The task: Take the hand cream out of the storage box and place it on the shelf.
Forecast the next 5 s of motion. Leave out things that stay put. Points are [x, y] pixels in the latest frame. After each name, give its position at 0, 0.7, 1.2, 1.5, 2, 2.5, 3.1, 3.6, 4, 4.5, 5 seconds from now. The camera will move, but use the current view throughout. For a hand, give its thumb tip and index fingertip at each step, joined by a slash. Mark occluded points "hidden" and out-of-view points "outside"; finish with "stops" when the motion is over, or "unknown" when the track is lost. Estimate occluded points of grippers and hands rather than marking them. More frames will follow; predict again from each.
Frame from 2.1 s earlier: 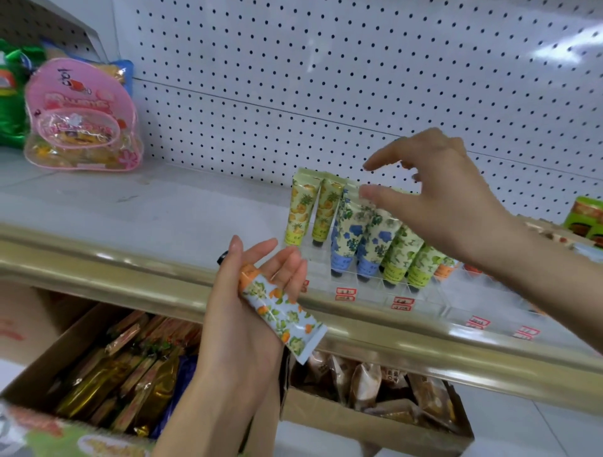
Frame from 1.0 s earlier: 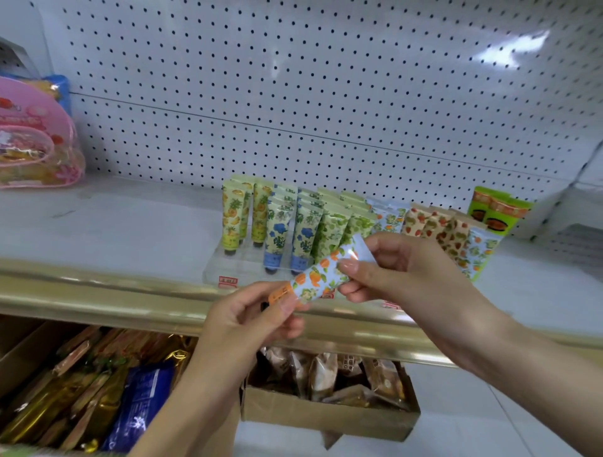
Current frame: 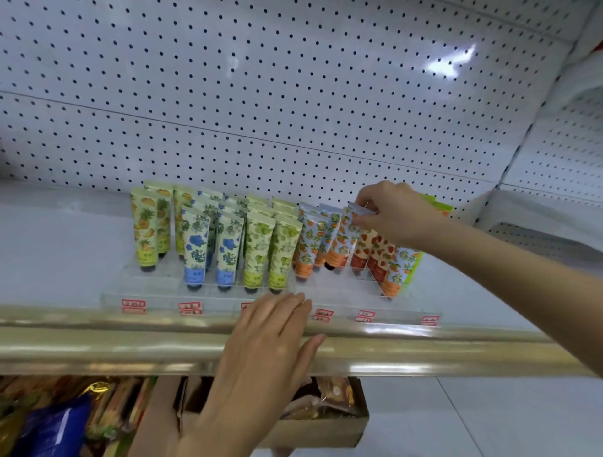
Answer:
light blue orange-print hand cream tube: [345, 237] [332, 246] stops
left hand: [319, 333]/[307, 308] [316, 335]/[304, 308] [318, 338]/[307, 312] [319, 345]/[297, 304] outside outside outside outside stops
right hand: [349, 216]/[357, 213] [336, 227]/[340, 220] [335, 228]/[334, 215] [343, 231]/[338, 200] outside/[329, 420] outside outside outside outside outside outside

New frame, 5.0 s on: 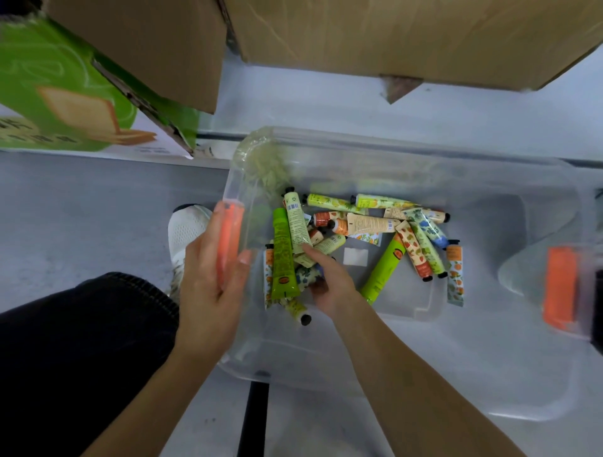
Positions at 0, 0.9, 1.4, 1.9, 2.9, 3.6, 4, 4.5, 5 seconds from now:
blue-flower hand cream tube: [309, 275] [314, 302] [341, 309] [364, 339] hidden hidden hidden hidden hidden
yellow pineapple-print hand cream tube: [323, 249] [325, 256] [361, 256] [367, 203] hidden hidden hidden hidden hidden
left hand: [247, 254]/[222, 201] [246, 252]/[221, 202] [245, 252]/[232, 199] [291, 140]/[331, 176] unknown
right hand: [291, 246]/[295, 252] [297, 256]/[296, 258] [334, 257]/[337, 251] [340, 228]/[320, 223] unknown

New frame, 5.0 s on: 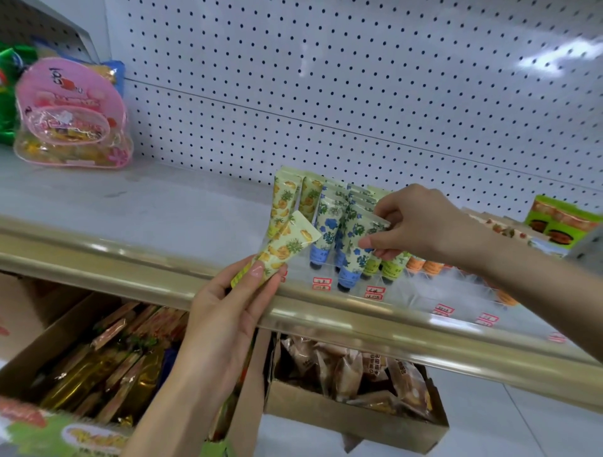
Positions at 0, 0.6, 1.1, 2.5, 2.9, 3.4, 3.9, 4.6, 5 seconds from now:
yellow pineapple-print hand cream tube: [278, 251] [299, 240] [313, 213] [304, 215] stops
left hand: [259, 267]/[266, 253] [281, 267]/[282, 243] [297, 247]/[288, 224] [284, 263]/[265, 225] [284, 263]/[265, 227] [286, 265]/[267, 226] [358, 446]/[320, 373] outside outside
right hand: [356, 243]/[382, 231] [372, 185]/[381, 189] [317, 183]/[332, 183] [300, 185]/[311, 186] [296, 182]/[307, 182] [310, 173]/[313, 164] [397, 406]/[362, 286] outside outside

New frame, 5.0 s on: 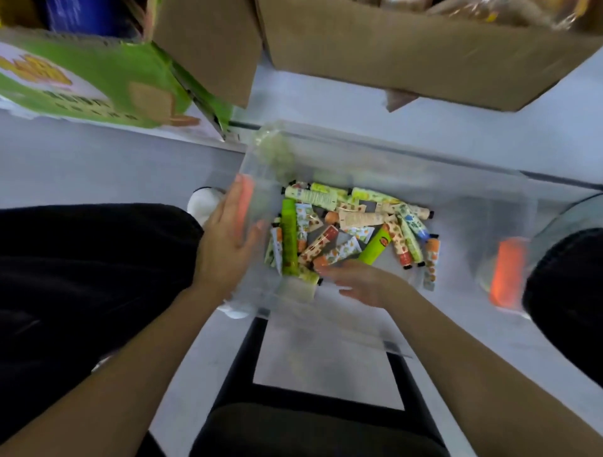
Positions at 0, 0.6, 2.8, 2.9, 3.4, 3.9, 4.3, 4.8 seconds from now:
large lime green tube: [289, 237] [283, 227] hidden hidden hidden hidden hidden hidden
light blue orange-print hand cream tube: [339, 253] [302, 241] hidden hidden hidden hidden hidden hidden
cream strawberry-print hand cream tube: [318, 244] [294, 231] hidden hidden hidden hidden hidden hidden
right hand: [315, 267]/[321, 273] [270, 230]/[284, 228] unknown

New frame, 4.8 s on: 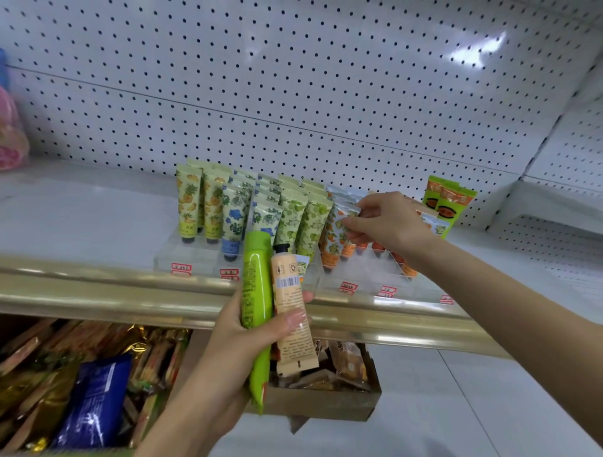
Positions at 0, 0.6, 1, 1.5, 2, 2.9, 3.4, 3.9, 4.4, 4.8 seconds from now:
large lime green tube: [257, 316] [263, 331] [273, 333] [269, 328] [269, 323] [271, 317] [268, 314] [274, 316] [275, 329] [275, 335]
cream strawberry-print hand cream tube: [291, 311] [297, 317] [314, 312] [348, 326] [400, 278] [397, 226] [392, 229] hidden hidden hidden
light blue orange-print hand cream tube: [301, 268] [296, 278] [300, 332] [293, 309] [293, 309] [303, 307] [298, 305] [309, 306] [360, 277] [372, 231]
left hand: [304, 320]/[295, 277] [308, 324]/[304, 291] [314, 322]/[310, 299] [314, 326]/[309, 294] [305, 311]/[306, 290] [312, 312]/[307, 288] [306, 310]/[299, 285] [318, 320]/[305, 288] [312, 321]/[305, 299] [274, 293]/[307, 304]
right hand: [344, 220]/[354, 216] [355, 265]/[355, 274] [332, 336]/[332, 344] [368, 325]/[372, 306] [415, 268]/[418, 255] [397, 207]/[406, 193] [393, 212]/[402, 197] [338, 258]/[345, 263] [370, 260]/[378, 264] [381, 216]/[393, 222]

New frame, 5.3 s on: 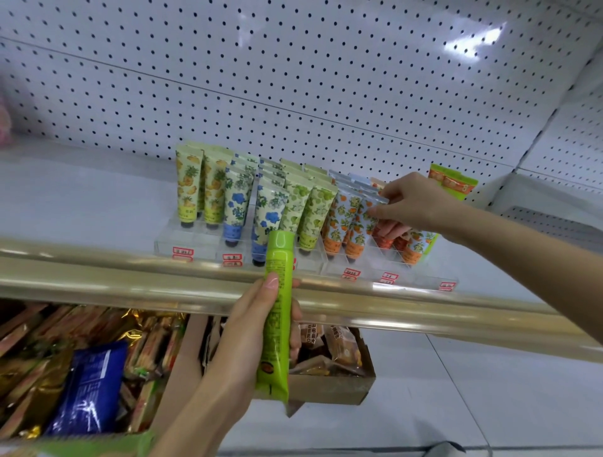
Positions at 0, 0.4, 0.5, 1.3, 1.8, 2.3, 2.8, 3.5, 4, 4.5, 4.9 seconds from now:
large lime green tube: [276, 316] [274, 310] [279, 304] [355, 293] [406, 315] [433, 278] [436, 213] [423, 217] [417, 226] stops
left hand: [278, 279]/[300, 286] [280, 279]/[299, 283] [287, 280]/[299, 274] [483, 324]/[437, 268] [529, 342]/[499, 313] [509, 307]/[483, 287] [418, 320]/[382, 282] [439, 325]/[403, 269] [423, 325]/[389, 281] [425, 350]/[393, 286] outside
right hand: [367, 211]/[376, 211] [370, 213]/[375, 206] [379, 208]/[385, 199] [444, 327]/[396, 326] [530, 323]/[509, 311] [530, 284]/[502, 286] [483, 217]/[486, 214] [457, 216]/[456, 214] [445, 227]/[450, 221] [456, 322]/[461, 267] outside/[342, 430]

